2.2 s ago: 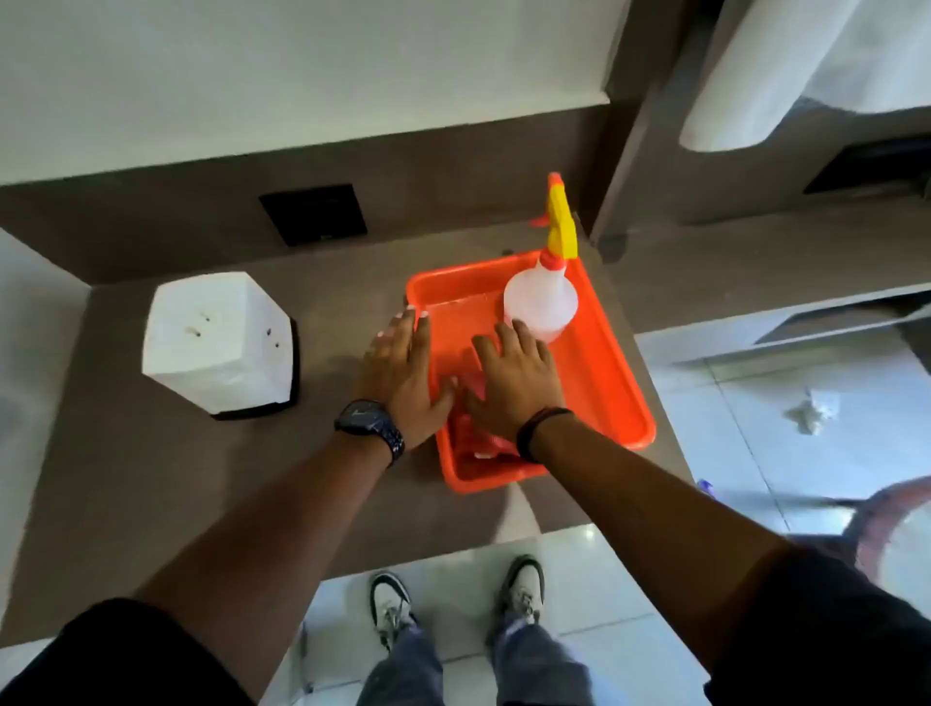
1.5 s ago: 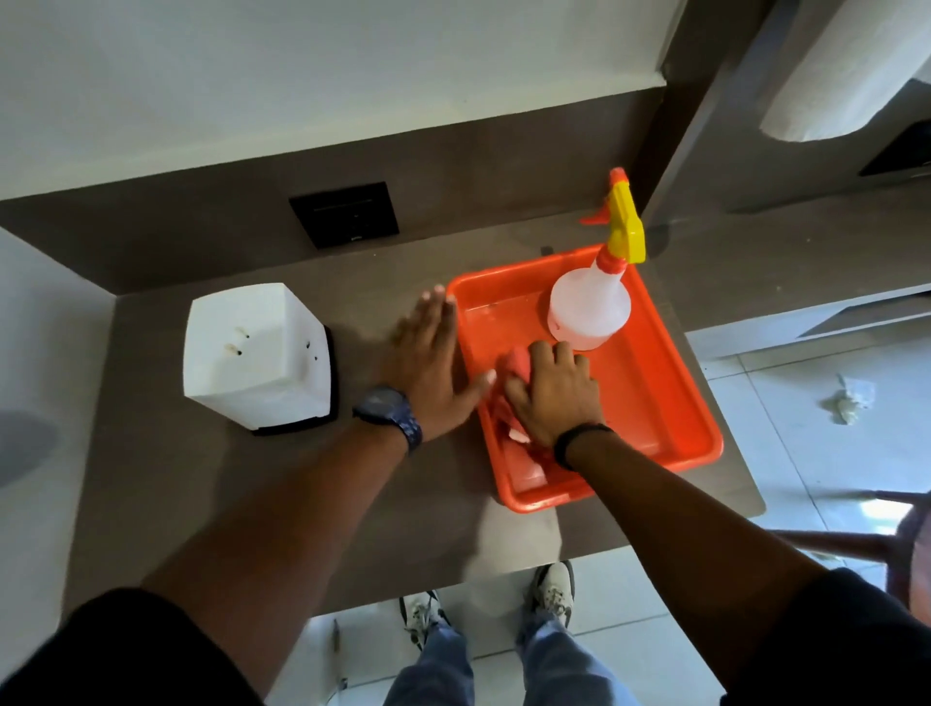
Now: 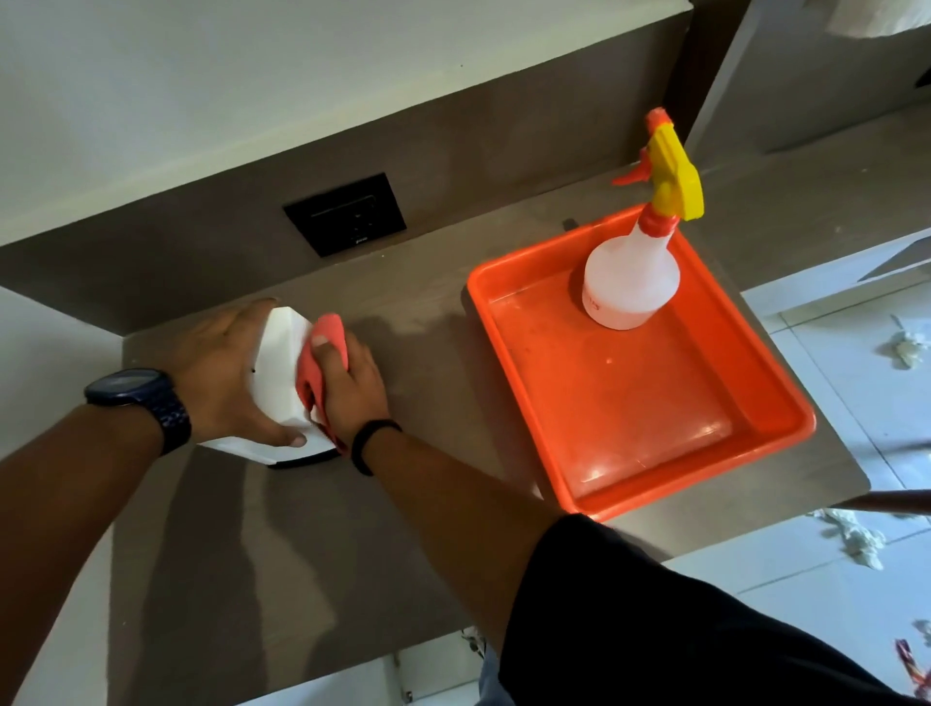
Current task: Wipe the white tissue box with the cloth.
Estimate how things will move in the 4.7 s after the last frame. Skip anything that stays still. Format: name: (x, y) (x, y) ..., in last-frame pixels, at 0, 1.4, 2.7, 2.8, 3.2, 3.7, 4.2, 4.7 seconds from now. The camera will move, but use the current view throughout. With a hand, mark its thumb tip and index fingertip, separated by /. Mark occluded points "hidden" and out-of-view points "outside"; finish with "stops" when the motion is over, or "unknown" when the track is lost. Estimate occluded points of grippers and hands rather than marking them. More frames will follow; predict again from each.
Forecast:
red-orange cloth: (320, 367) (295, 356) (304, 354) (314, 371) (343, 331) (228, 377) (227, 373) (238, 367)
white tissue box: (276, 390) (268, 392) (276, 395) (278, 393) (293, 402) (278, 415) stops
left hand: (304, 448)/(286, 314) (305, 446)/(285, 311) (306, 441)/(288, 311) (308, 440)/(291, 314) (328, 434)/(276, 299) (274, 454)/(186, 325) (281, 446)/(235, 322) (285, 440)/(234, 321)
right hand: (315, 338)/(326, 324) (290, 327)/(289, 306) (308, 314)/(296, 330) (319, 332)/(305, 348) (357, 275)/(341, 297) (210, 378)/(219, 317) (218, 367)/(222, 318) (229, 363)/(235, 324)

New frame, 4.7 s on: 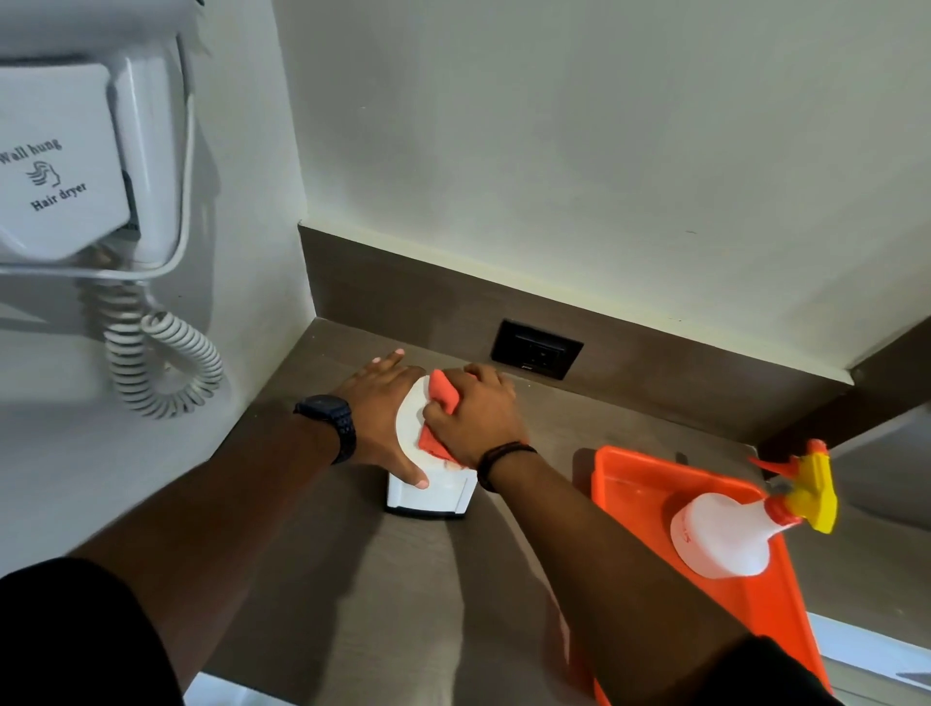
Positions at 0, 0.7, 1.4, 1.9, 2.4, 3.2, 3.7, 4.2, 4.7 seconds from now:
red-orange cloth: (439, 410) (452, 425) (460, 434) (556, 440) (576, 444) (483, 434) (464, 454) (460, 455) (462, 447)
white tissue box: (425, 457) (433, 452) (436, 450) (468, 451) (467, 445) (438, 441) (441, 430) stops
left hand: (432, 482)/(438, 373) (437, 483)/(435, 378) (444, 483)/(426, 379) (488, 487)/(434, 366) (485, 471)/(465, 391) (433, 483)/(470, 372) (437, 479)/(473, 370) (435, 484)/(468, 379) (433, 483)/(471, 382)
right hand: (428, 401)/(439, 376) (439, 413)/(448, 386) (452, 423)/(456, 398) (582, 403)/(563, 410) (604, 410)/(592, 419) (493, 411)/(503, 392) (484, 423)/(492, 405) (488, 427)/(491, 415) (484, 427)/(491, 415)

